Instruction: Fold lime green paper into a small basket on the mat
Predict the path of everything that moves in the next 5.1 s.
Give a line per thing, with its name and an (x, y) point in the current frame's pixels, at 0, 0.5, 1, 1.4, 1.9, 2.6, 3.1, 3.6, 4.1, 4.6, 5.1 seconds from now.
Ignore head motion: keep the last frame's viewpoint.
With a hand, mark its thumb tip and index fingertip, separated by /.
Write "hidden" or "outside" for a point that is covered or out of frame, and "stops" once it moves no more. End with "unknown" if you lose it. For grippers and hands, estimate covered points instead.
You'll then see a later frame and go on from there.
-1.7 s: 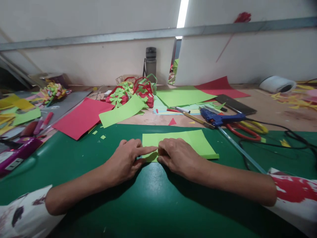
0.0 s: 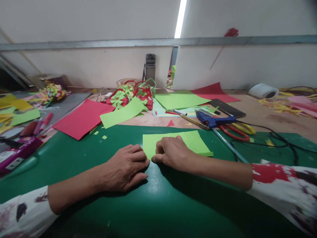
lime green paper with folded edge: (175, 143) (173, 144) (171, 144) (171, 145) (174, 146) (167, 140) (160, 140) (159, 138) (159, 145) (164, 150) (163, 150)
left hand: (148, 177)/(148, 170) (146, 174)/(151, 169) (146, 174)/(150, 171) (146, 172)/(150, 171) (142, 169)/(147, 172) (171, 157)/(176, 154) (161, 153)/(165, 156) (158, 152)/(162, 152) (176, 180)/(171, 169) (186, 210)/(178, 178) (186, 215)/(179, 178)
right hand: (154, 159)/(160, 158) (163, 158)/(168, 158) (184, 155)/(188, 157) (201, 155)/(205, 157) (211, 154)/(217, 156) (213, 152)/(217, 158) (207, 141)/(206, 141) (189, 151)/(182, 146) (187, 165)/(189, 172) (190, 176)/(194, 185) (186, 177)/(186, 183)

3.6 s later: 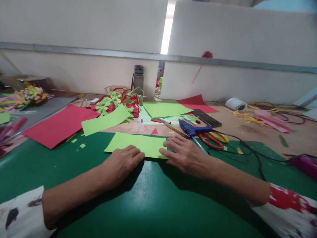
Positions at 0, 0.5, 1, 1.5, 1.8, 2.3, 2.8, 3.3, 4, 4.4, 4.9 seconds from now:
lime green paper with folded edge: (139, 145) (139, 153) (144, 158) (143, 159) (143, 159) (141, 158) stops
left hand: (137, 160)/(142, 161) (152, 190)/(149, 178) (157, 223)/(155, 188) (156, 228)/(156, 187) (154, 215)/(155, 191) (154, 215)/(153, 191) (157, 231)/(157, 186) outside/(156, 188) outside/(155, 187) outside/(155, 186) outside/(155, 186)
right hand: (167, 159)/(162, 154) (163, 174)/(166, 181) (165, 185)/(169, 195) (161, 186)/(161, 193) (162, 185)/(167, 196) (159, 173)/(170, 183) (160, 173)/(167, 180) (160, 173)/(168, 180) (160, 170)/(166, 179) (162, 169)/(167, 177) (162, 168)/(167, 175)

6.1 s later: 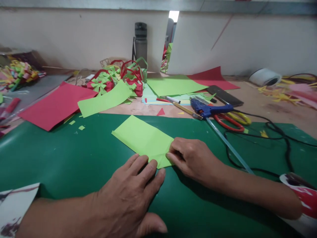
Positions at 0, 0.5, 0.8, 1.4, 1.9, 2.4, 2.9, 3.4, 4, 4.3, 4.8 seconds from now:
left hand: (172, 236)/(165, 175) (169, 230)/(165, 173) (170, 230)/(165, 171) (170, 221)/(165, 170) outside/(168, 181) outside/(167, 185) (183, 214)/(171, 173) (168, 207)/(160, 184) (169, 208)/(164, 175) (171, 209)/(164, 176) (171, 214)/(164, 178)
right hand: (170, 153)/(177, 159) (171, 153)/(176, 160) (170, 152)/(175, 160) (171, 152)/(174, 155) (179, 174)/(168, 167) (197, 175)/(185, 166) (177, 160)/(177, 167) (169, 161)/(174, 161) (167, 164)/(175, 159) (176, 159)/(184, 155) (188, 146)/(193, 147)

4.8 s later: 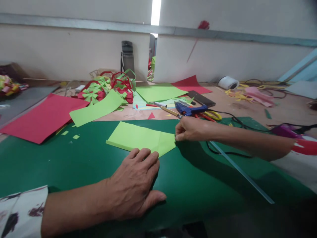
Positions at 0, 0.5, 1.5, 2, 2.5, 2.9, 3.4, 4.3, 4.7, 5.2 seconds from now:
lime green paper with folded edge: (141, 139) (138, 138) (140, 137) (141, 139) (135, 143) (138, 142) (131, 142) (128, 140) stops
left hand: (168, 197)/(159, 171) (166, 192)/(159, 170) (166, 195)/(159, 173) (165, 193)/(160, 171) (176, 186)/(170, 154) (140, 148)/(148, 143) (118, 166)/(124, 165) (116, 171)/(121, 160) (118, 168)/(124, 164) (123, 173)/(126, 176)
right hand: (176, 140)/(180, 141) (159, 155)/(164, 151) (160, 157)/(170, 154) (175, 145)/(184, 146) (171, 146)/(163, 144) (169, 142)/(157, 140) (140, 160)/(142, 162) (138, 157)/(140, 158) (140, 155)/(143, 159) (140, 171)/(138, 181)

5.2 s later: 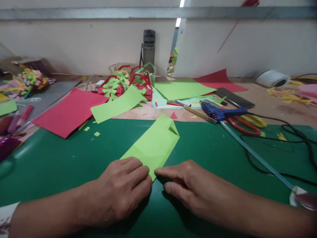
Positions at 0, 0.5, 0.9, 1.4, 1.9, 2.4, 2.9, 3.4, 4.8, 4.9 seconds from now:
lime green paper with folded edge: (152, 147) (156, 142) (157, 141) (157, 141) (158, 141) (158, 141) (158, 141) (158, 141) (156, 145) (155, 145)
left hand: (151, 189)/(151, 190) (148, 165)/(147, 173) (146, 160)/(143, 169) (147, 161)/(142, 169) (147, 160)/(142, 169) (143, 158)/(140, 165) (143, 158)/(140, 166) (144, 158)/(140, 165) (163, 231)/(158, 181) outside/(159, 177)
right hand: (168, 187)/(166, 198) (166, 180)/(154, 171) (167, 175)/(156, 168) (180, 195)/(158, 172) (183, 195)/(159, 172) (182, 196)/(158, 173) (182, 195)/(157, 172) (178, 192)/(157, 171) (181, 191)/(158, 173) (179, 189)/(157, 173)

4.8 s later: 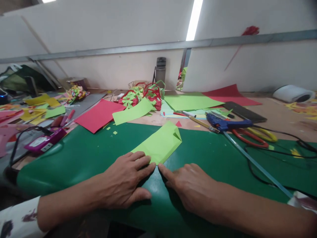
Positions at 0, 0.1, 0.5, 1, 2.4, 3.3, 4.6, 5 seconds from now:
lime green paper with folded edge: (159, 143) (158, 143) (156, 145) (157, 144) (167, 148) (166, 148) stops
left hand: (157, 202)/(158, 172) (155, 210)/(159, 169) (156, 219)/(157, 171) (156, 216)/(157, 168) (146, 160)/(140, 160) (133, 148)/(125, 147) (145, 158)/(144, 160) (144, 158)/(144, 161)
right hand: (178, 186)/(159, 168) (176, 183)/(159, 168) (177, 176)/(168, 171) (174, 180)/(160, 169) (165, 179)/(154, 174) (163, 180)/(151, 170) (162, 180)/(154, 172) (165, 174)/(153, 171)

